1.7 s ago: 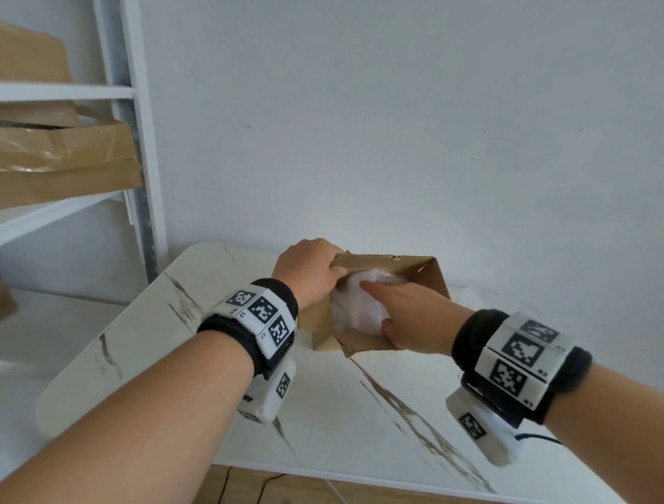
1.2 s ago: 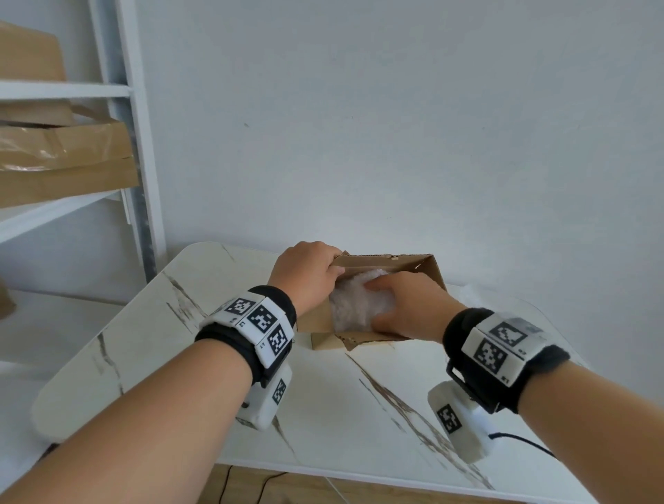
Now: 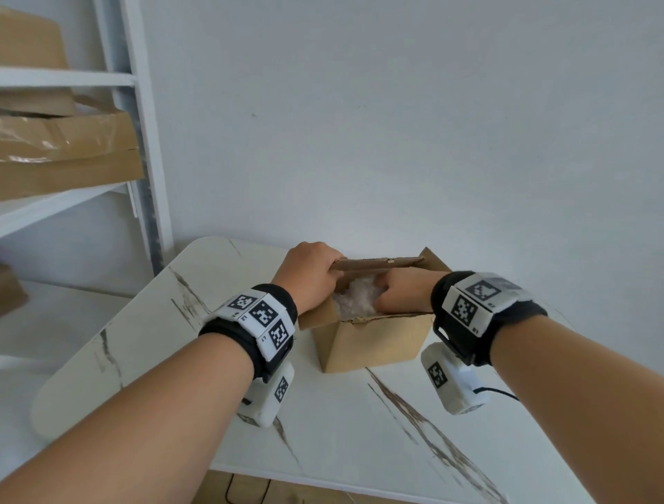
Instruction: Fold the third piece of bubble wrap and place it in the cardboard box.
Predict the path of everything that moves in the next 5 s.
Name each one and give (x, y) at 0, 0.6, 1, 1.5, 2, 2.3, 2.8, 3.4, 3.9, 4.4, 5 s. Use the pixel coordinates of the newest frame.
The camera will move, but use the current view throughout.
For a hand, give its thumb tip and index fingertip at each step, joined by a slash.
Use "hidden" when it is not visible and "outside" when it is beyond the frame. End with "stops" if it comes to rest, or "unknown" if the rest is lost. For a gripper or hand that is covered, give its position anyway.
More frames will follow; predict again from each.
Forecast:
clear bubble wrap piece: (358, 297) (360, 297) (359, 300) (357, 297) (353, 302) (353, 300) (357, 289) (378, 295) (378, 293) (379, 296) (394, 289)
left hand: (338, 269)/(342, 278) (332, 269)/(340, 280) (334, 266)/(336, 280) (328, 268)/(331, 284) (329, 266)/(329, 281) (326, 267)/(329, 280) (332, 270)/(342, 282) (364, 305)/(370, 287) (364, 302)/(357, 299) (352, 290)/(350, 301) (384, 270)/(382, 264)
right hand: (376, 303)/(377, 300) (380, 285)/(364, 281) (385, 299)/(359, 283) (381, 287)/(363, 290) (377, 296)/(347, 284) (360, 302)/(341, 292) (393, 295)/(365, 319) (406, 299)/(385, 320) (393, 296)/(390, 303) (384, 297)/(386, 303) (413, 268)/(411, 267)

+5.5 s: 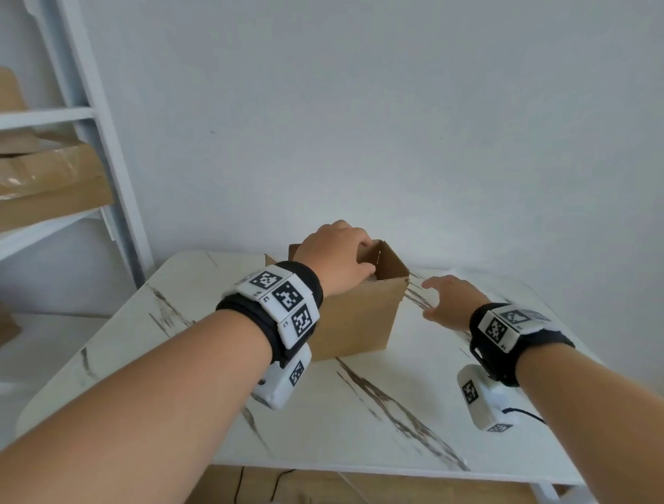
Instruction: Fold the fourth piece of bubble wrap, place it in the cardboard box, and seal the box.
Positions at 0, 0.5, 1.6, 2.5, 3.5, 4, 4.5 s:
small cardboard box: (353, 307) (351, 305) (347, 312) (347, 312) (340, 306) (337, 318) (339, 315)
clear bubble wrap piece: (480, 285) (480, 285) (404, 193) (359, 179) (377, 193) (333, 289) (344, 291)
left hand: (374, 262)/(372, 240) (363, 257)/(366, 240) (370, 174)/(365, 180) (304, 117)/(341, 179) (321, 264)/(324, 250) (336, 314)/(319, 261) (322, 285)/(335, 293)
right hand: (428, 309)/(423, 283) (421, 329)/(444, 302) (420, 129)/(415, 129) (382, 187)/(371, 193) (393, 196)/(387, 180) (311, 228)/(307, 225) (352, 283)/(349, 289)

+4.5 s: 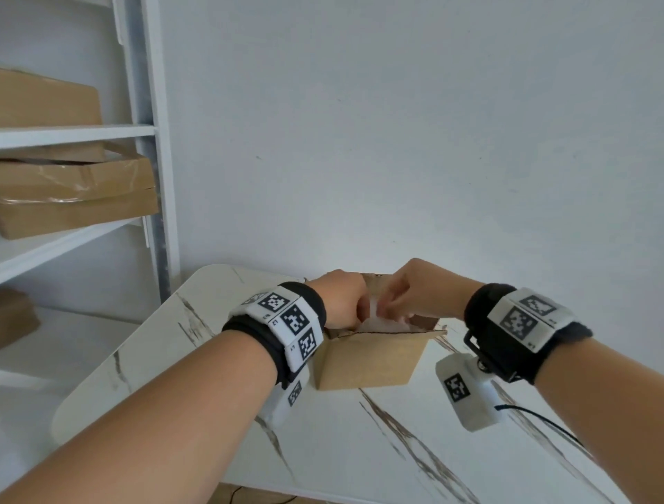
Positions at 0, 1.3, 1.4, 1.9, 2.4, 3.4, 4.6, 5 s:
small cardboard box: (371, 345) (377, 338) (378, 337) (379, 336) (377, 355) (402, 359) (387, 352) (387, 352)
clear bubble wrap piece: (381, 322) (377, 336) (376, 336) (370, 336) (373, 331) (385, 359) (384, 320) (396, 320)
left hand: (357, 314)/(368, 323) (379, 345)/(383, 308) (378, 336)/(382, 305) (376, 331)/(385, 307) (358, 313)/(380, 306) (387, 320)/(402, 328) (348, 286)/(378, 278) (320, 265)/(326, 268)
right hand: (388, 315)/(384, 321) (389, 363)/(406, 387) (384, 357)/(406, 379) (372, 355)/(399, 369) (359, 356)/(386, 362) (402, 391)/(406, 394) (394, 307)/(374, 312) (417, 303)/(403, 311)

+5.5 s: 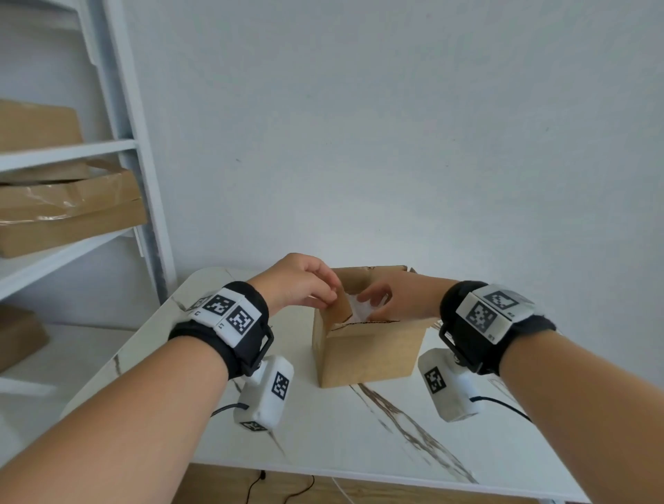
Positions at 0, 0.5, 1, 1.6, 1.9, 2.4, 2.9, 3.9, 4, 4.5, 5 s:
small cardboard box: (368, 336) (370, 336) (369, 324) (366, 326) (368, 327) (367, 328) (366, 334) (362, 302) (362, 296) (362, 284) (363, 283)
left hand: (331, 301)/(338, 288) (350, 314)/(344, 290) (317, 296)/(343, 275) (326, 300)/(345, 300) (332, 319)/(342, 308) (344, 305)/(330, 300) (341, 307)/(348, 286) (336, 271)/(345, 264) (336, 266)/(347, 260) (337, 254)/(347, 249) (340, 256)/(344, 240)
right hand: (363, 318)/(354, 299) (362, 317)/(355, 298) (423, 267)/(418, 266) (376, 276)/(376, 303) (386, 291)/(384, 301) (391, 307)/(391, 290) (390, 308)/(391, 271) (392, 275)/(384, 265) (392, 271)/(384, 262) (392, 262)/(383, 254) (393, 256)/(390, 259)

